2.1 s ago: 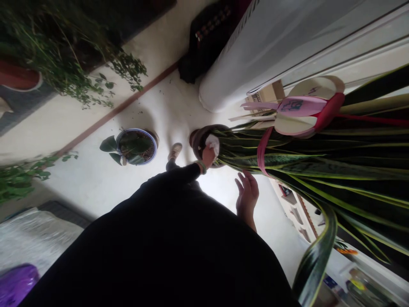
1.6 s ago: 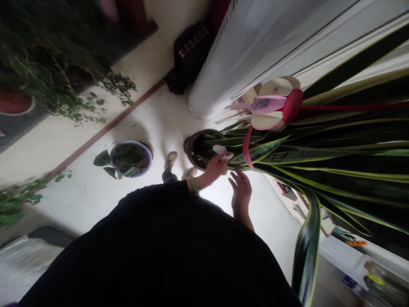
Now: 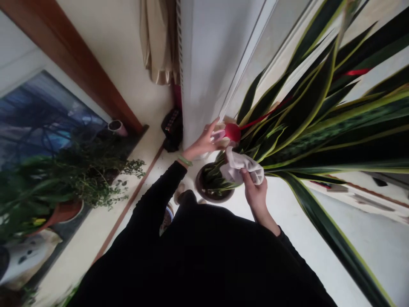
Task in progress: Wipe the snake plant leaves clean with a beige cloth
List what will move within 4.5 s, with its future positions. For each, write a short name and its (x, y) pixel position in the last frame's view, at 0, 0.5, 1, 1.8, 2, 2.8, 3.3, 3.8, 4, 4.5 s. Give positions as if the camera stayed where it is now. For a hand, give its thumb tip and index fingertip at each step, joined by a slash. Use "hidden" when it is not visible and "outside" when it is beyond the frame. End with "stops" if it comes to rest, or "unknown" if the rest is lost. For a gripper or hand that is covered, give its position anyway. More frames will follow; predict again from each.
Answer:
beige cloth: (242, 166) (226, 131) (239, 151) (230, 143) (216, 154) (221, 164) (225, 170) (215, 153) (221, 144) (235, 121)
pink and red paper lantern ornament: (226, 135) (219, 140) (220, 142) (224, 143) (220, 139) (256, 174) (235, 170) stops
left hand: (226, 145)/(223, 121) (218, 140)/(226, 129) (216, 147)/(236, 130) (231, 142)/(239, 146) (228, 143)/(232, 147) (260, 169)/(281, 173) (228, 160)/(237, 168) (225, 137)/(231, 140) (216, 141)/(229, 143) (233, 120)/(240, 120)
right hand: (243, 168)/(243, 163) (225, 137)/(231, 131) (240, 148)/(245, 151) (231, 139)/(240, 142) (219, 149)/(226, 157) unknown

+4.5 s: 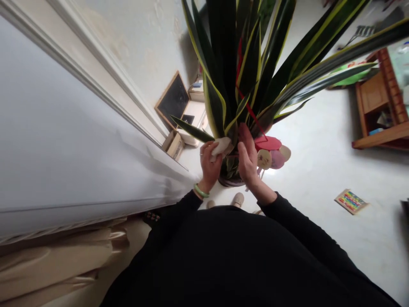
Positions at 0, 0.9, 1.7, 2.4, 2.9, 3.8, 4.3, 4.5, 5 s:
beige cloth: (222, 148) (239, 103) (231, 149) (231, 162) (221, 135) (219, 102) (228, 143) hidden hidden
left hand: (222, 150)/(218, 143) (237, 111)/(236, 101) (226, 152)/(229, 145) (227, 163)/(228, 159) (217, 133)/(217, 129) (216, 101)/(214, 94) (226, 143)/(224, 143) (231, 150)/(230, 152) (229, 159)/(229, 151)
right hand: (239, 143)/(238, 126) (238, 123)/(238, 122) (237, 123)/(240, 120) (236, 134)/(238, 126) (230, 150)/(245, 124) unknown

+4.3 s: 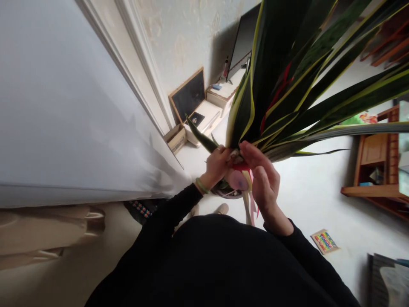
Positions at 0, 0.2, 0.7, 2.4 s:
beige cloth: (235, 157) hidden hidden (192, 126)
left hand: (233, 157)/(231, 155) (236, 165)/(233, 166) (229, 172)/(231, 164) (191, 123)/(200, 119)
right hand: (255, 167)/(247, 147) (237, 181)/(232, 165) (212, 196)/(207, 186) (197, 138)/(187, 129)

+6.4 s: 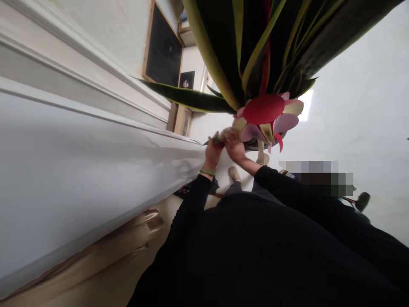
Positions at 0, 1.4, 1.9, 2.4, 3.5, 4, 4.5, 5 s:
beige cloth: (224, 136) (218, 142) (238, 153) (253, 146) (262, 131) (266, 135) (288, 129) (311, 36)
left hand: (209, 136)/(217, 130) (207, 136)/(212, 131) (215, 138)/(220, 135) (232, 146)/(231, 144) (249, 132)/(239, 134) unknown
right hand: (221, 142)/(219, 136) (222, 143)/(216, 145) (251, 143)/(247, 146) (260, 144)/(260, 144) (260, 128)/(258, 127) (264, 131)/(263, 134) (293, 123)/(285, 124) (290, 56)/(275, 70)

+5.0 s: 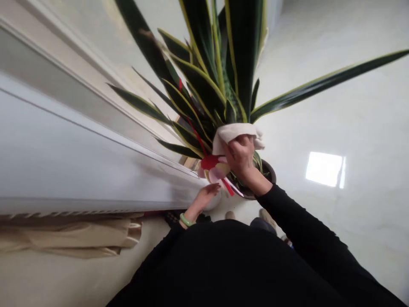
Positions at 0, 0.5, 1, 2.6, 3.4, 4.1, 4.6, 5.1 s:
beige cloth: (236, 136) (240, 124) (311, 54) (237, 127) (234, 131) (231, 125) (231, 128) (234, 132)
left hand: (221, 189)/(220, 185) (219, 187)/(221, 191) (214, 164)/(216, 163) (232, 139)/(222, 134) (231, 142)/(223, 136) (230, 144)/(220, 137) (228, 146)/(221, 138) (229, 139)/(223, 144)
right hand: (224, 143)/(223, 146) (225, 137)/(227, 134) (299, 63)/(315, 41) (229, 132)/(231, 122) (236, 140)/(230, 128) (222, 125)/(217, 120) (222, 127)/(218, 122) (231, 138)/(232, 136)

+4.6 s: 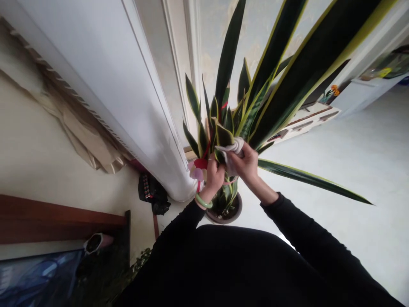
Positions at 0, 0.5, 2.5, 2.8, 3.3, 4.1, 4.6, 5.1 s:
beige cloth: (231, 153) (233, 158) (262, 114) (237, 148) (233, 172) (235, 171) (233, 181) (256, 177)
left hand: (223, 163)/(223, 154) (226, 159)/(221, 159) (256, 113)/(236, 95) (239, 113)/(225, 99) (233, 116)/(223, 102) (228, 150)/(213, 133) (226, 156)/(206, 140) (247, 179)/(249, 163)
right hand: (227, 148)/(228, 143) (229, 159)/(230, 159) (261, 117)/(258, 106) (233, 144)/(232, 141) (228, 173)/(229, 172) (229, 170)/(231, 166) (230, 180)/(229, 175) (255, 177)/(251, 173)

